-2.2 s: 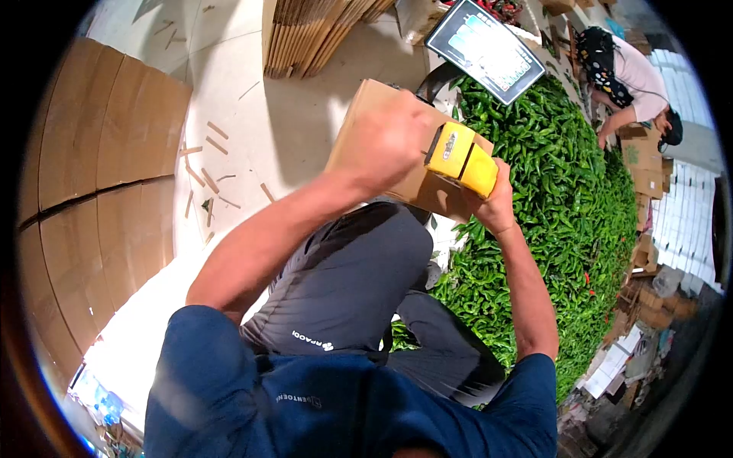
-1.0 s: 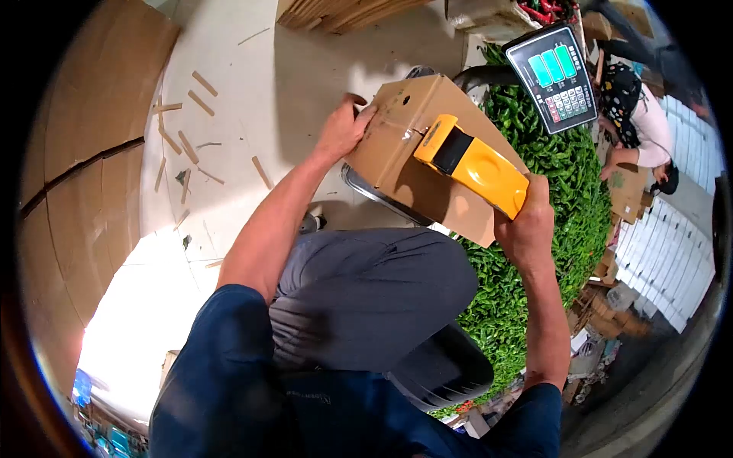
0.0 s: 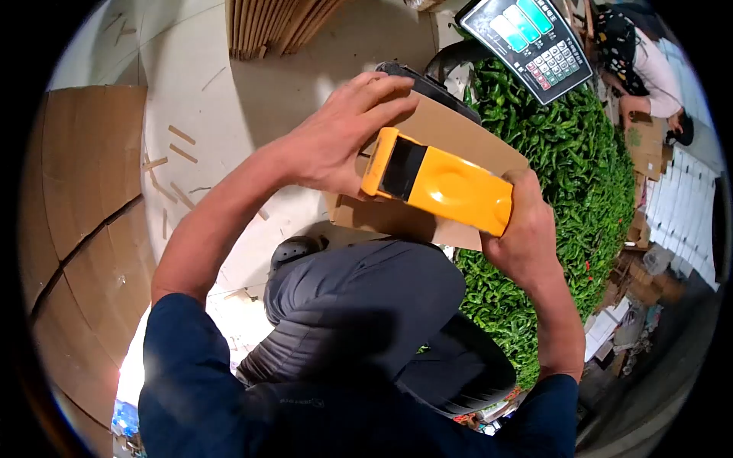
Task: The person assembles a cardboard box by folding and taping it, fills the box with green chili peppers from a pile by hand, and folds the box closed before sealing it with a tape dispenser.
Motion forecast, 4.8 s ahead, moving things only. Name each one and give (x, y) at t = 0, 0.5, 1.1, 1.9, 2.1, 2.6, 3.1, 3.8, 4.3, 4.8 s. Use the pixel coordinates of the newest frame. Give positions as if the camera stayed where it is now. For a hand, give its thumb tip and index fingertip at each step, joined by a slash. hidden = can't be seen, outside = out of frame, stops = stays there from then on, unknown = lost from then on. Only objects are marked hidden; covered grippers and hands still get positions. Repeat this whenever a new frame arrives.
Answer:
taped cardboard box with green print: (424, 172) (446, 170) (459, 177) (495, 199) (501, 212) (461, 201) (415, 160) (425, 146) (482, 172) (488, 173)
yellow tape dispenser: (438, 183) (515, 209) (535, 224) (483, 189) (475, 184) (506, 177) (525, 181) (519, 199) (509, 226) (503, 199)
left hand: (383, 180)/(414, 101) (402, 199)/(429, 115) (465, 218)/(509, 167) (510, 223)/(535, 186) (514, 213)/(539, 185) (525, 173)/(523, 143) (284, 97)/(285, 100) (414, 74)/(382, 36) (519, 130)/(515, 84) (524, 135)/(519, 90)
right hand: (486, 213)/(500, 180) (544, 233)/(556, 209) (556, 240)/(566, 221) (484, 197)/(493, 181) (484, 187)/(485, 180) (485, 187)/(485, 175) (526, 192)/(518, 172) (518, 213)/(518, 194) (511, 235)/(515, 210) (508, 212)/(506, 175)

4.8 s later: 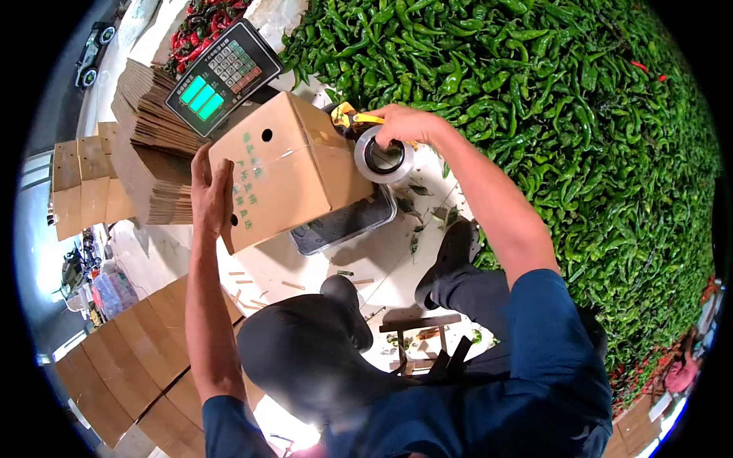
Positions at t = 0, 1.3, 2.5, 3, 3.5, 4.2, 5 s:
taped cardboard box with green print: (289, 169) (288, 199) (269, 205) (268, 206) (261, 230) (257, 228) (277, 281)
yellow tape dispenser: (373, 142) (373, 274) (347, 193) (352, 276) (352, 240) (349, 276) hidden
left hand: (223, 160)/(210, 145) (228, 229)/(249, 228) (213, 231)/(221, 242) (215, 246)/(236, 244) (241, 266)/(267, 257) (237, 265)/(254, 256) (246, 332)/(254, 311)
right hand: (385, 147)/(357, 124) (374, 282)/(378, 236) (349, 204)/(339, 169) (356, 281)/(356, 237) (356, 256)/(344, 215) (354, 279)/(341, 264) (259, 215)/(266, 225)

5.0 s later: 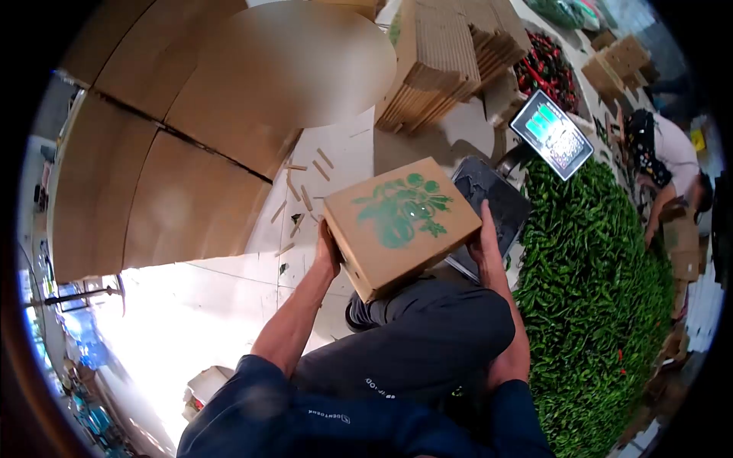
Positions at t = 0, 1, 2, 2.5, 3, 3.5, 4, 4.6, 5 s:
taped cardboard box with green print: (401, 227) (41, 185) hidden (44, 166) (49, 171) stops
foldable cardboard box blank with green print: (396, 63) (396, 63) (396, 63) (396, 63) (400, 50) (409, 41) (367, 161) (496, 212) (518, 212)
right hand: (482, 202)/(461, 203) (52, 156)/(62, 125) (74, 123)/(85, 76) (346, 277)/(330, 225) (534, 322)/(540, 309) (540, 310)/(542, 297) (549, 313)/(553, 301) (612, 264)/(616, 247) (581, 249)/(572, 248)

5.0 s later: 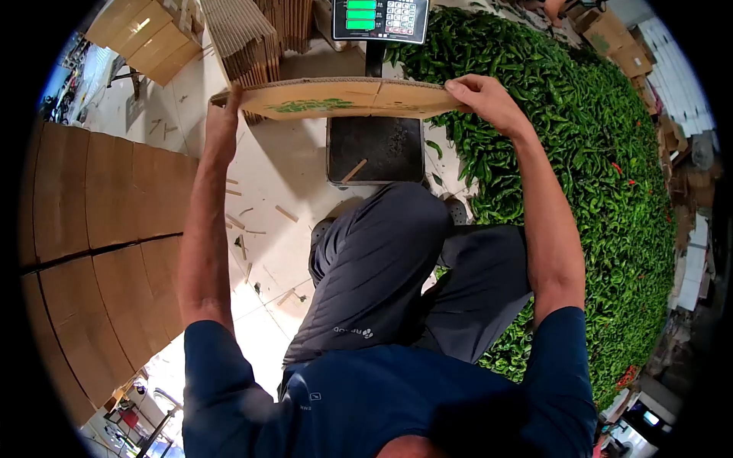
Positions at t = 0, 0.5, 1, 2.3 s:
foldable cardboard box blank with green print: (346, 100) (362, 90) (360, 100) (335, 99)
left hand: (243, 84)/(241, 90) (259, 79)/(242, 76) (270, 97)/(264, 88) (271, 78)/(263, 57)
right hand: (450, 82)/(452, 89) (468, 79)/(473, 93) (470, 79)/(477, 97) (420, 56)/(416, 52)

